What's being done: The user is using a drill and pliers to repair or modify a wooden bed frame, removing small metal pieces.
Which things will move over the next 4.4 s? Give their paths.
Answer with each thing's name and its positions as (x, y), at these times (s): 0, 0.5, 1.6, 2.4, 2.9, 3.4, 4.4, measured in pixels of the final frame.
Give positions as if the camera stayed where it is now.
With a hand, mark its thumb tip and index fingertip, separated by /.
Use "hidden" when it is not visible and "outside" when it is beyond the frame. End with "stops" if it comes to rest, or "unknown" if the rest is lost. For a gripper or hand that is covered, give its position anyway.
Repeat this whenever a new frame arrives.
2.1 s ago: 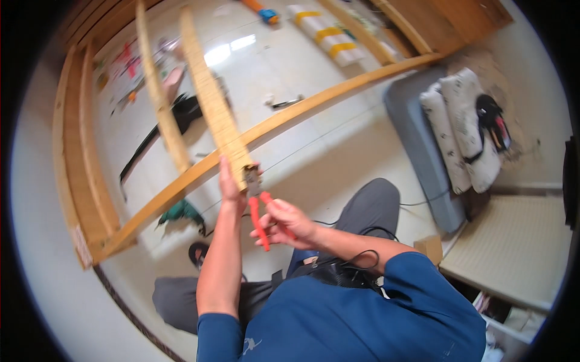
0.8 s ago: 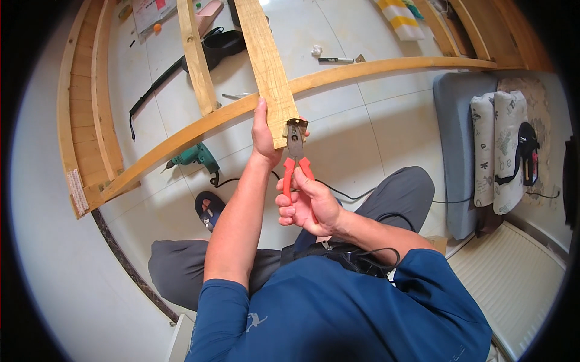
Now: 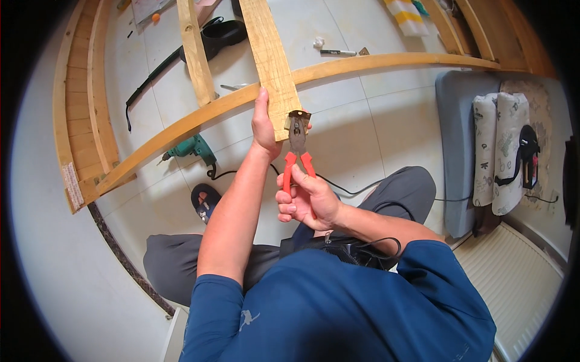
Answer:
red-handled pliers: (298, 156) (301, 156) (285, 157) (291, 153) (323, 147) (294, 155) (303, 153)
wooden slat with metal bracket: (267, 45) (270, 49) (250, 29) (262, 37) (254, 18) (252, 15) (257, 16)
left hand: (262, 87)/(296, 95) (262, 88)/(296, 93) (252, 94)/(286, 94) (261, 89)/(297, 97) (262, 94)/(295, 99) (260, 95)/(294, 98) (268, 93)/(300, 95)
right hand: (297, 163)/(282, 182) (297, 168)/(282, 182) (273, 170)/(263, 185) (283, 166)/(268, 183) (321, 158)/(328, 184) (282, 168)/(271, 185) (297, 176)/(280, 186)

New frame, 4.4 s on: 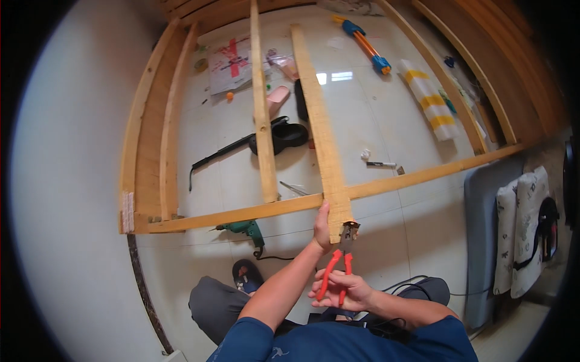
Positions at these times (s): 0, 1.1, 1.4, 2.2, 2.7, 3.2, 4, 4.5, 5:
red-handled pliers: (343, 254) (241, 212) (237, 191) (229, 201) (235, 201) (206, 209) (359, 207) (370, 168) (415, 131)
wooden slat with metal bracket: (320, 125) (324, 123) (318, 94) stops
plain wooden slat: (439, 69) (439, 69) (439, 69) (439, 69) (439, 69) (439, 69) (460, 73) (459, 75) (469, 67)
left hand: (322, 200)/(347, 205) (249, 202)/(247, 204) (243, 189)/(235, 193) (241, 199)/(238, 200) (242, 199)/(239, 200) (215, 200)/(213, 204) (363, 201)/(359, 206) (380, 166)/(368, 173) (426, 130)/(418, 136)
right hand: (335, 271)/(319, 277) (350, 228)/(341, 229) (417, 245)/(417, 243) (414, 325)/(402, 329) (440, 282)/(436, 282) (470, 129)/(476, 127) (457, 130)/(456, 128) (456, 129)/(456, 128) (466, 121)/(466, 120)

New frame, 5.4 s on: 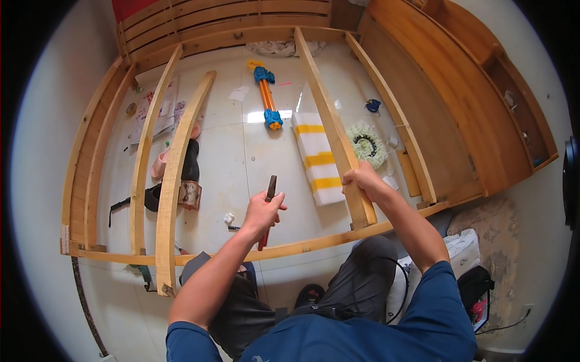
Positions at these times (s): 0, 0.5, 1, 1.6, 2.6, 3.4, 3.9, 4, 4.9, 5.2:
red-handled pliers: (269, 201) (277, 198) (284, 198) (288, 198) (304, 188) (304, 183) (303, 185) (304, 187) (290, 192) (291, 190)
plain wooden slat: (328, 118) (310, 148) (299, 163) (306, 161) (313, 117) (311, 109) (309, 111) (309, 112) (349, 140) (350, 142)
left hand: (283, 193)/(280, 202) (286, 182)/(287, 191) (292, 173)/(305, 186) (314, 191)/(304, 204) (325, 183)/(317, 178) (321, 180)/(315, 173) (322, 180)/(315, 174) (322, 182)/(315, 176) (306, 188)/(301, 185) (304, 187)/(300, 184)
right hand: (345, 179)/(346, 176) (322, 216)/(320, 210) (312, 229)/(286, 215) (304, 157)/(305, 168) (304, 121)/(309, 115) (302, 115)/(307, 110) (303, 118)/(307, 112) (303, 119)/(307, 114) (336, 132)/(337, 127) (336, 135)/(337, 128)

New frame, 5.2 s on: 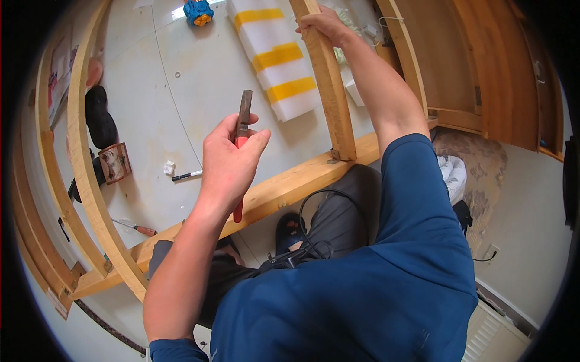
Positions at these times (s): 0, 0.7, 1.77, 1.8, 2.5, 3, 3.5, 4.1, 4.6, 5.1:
red-handled pliers: (241, 139) (229, 147) (199, 208) (195, 213) (186, 238) (211, 255) (170, 281) (194, 283) (221, 298) (268, 300)
wooden slat with metal bracket: (80, 154) (80, 154) (80, 154) (80, 154) (80, 154) (80, 154) (80, 154) (106, 169) (148, 141) (169, 141)
plain wooden slat: (314, 32) (300, 15) (305, 19) (306, 16) (287, 11) stops
left hand: (262, 132)/(252, 122) (253, 140)/(243, 127) (227, 198)/(212, 183) (220, 202)/(205, 187) (204, 233)/(185, 223) (228, 256)/(215, 245) (176, 285)/(162, 267) (136, 285)/(149, 284) (189, 258)/(203, 256) (208, 249)/(219, 255)
right hand: (296, 24)/(296, 15) (294, 38)/(324, 20) (305, 110)/(319, 81) (306, 109)/(320, 80) (318, 106)/(327, 76) (327, 96)/(335, 68) (215, 310)/(179, 272) (201, 298)/(202, 286) (227, 313)/(223, 299) (269, 316)/(269, 298)

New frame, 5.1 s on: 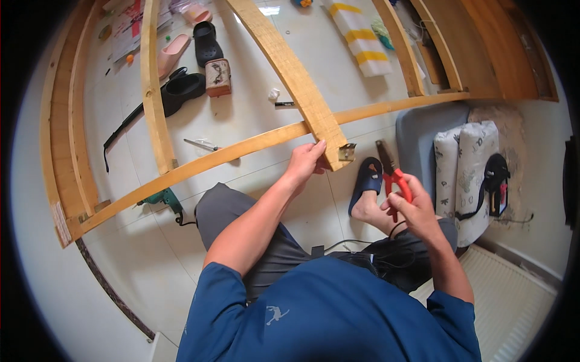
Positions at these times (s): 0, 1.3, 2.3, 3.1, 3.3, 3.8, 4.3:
red-handled pliers: (392, 176) (361, 160) (360, 161) (355, 163) (364, 165) (357, 165) (376, 162)
wooden slat with metal bracket: (288, 65) (301, 59) (285, 52) (283, 62) stops
left hand: (325, 141)/(330, 154) (339, 127)/(344, 139) (343, 90)/(334, 74) (337, 91)/(328, 82) stops
right hand: (392, 196)/(390, 178) (358, 171)/(351, 172) (356, 163)/(344, 176) (347, 169)/(338, 178) (361, 170)/(359, 188) (351, 172)/(341, 183) (376, 170)/(379, 188)

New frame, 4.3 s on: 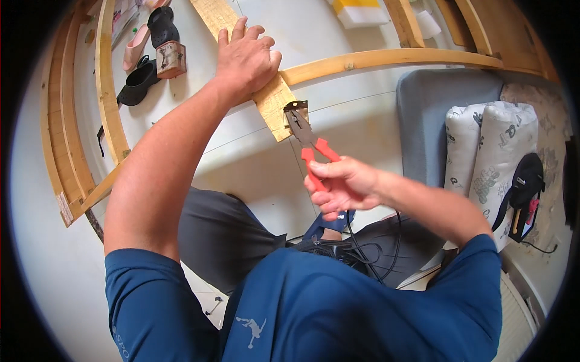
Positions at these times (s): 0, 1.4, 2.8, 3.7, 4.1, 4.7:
red-handled pliers: (314, 148) (324, 141) (320, 144) (319, 146) (293, 155) (282, 153)
right hand: (313, 160)/(314, 188) (326, 154)/(335, 181) (321, 152)/(326, 182) (319, 154)/(324, 186) (285, 161)/(270, 184) (272, 160)/(255, 176)

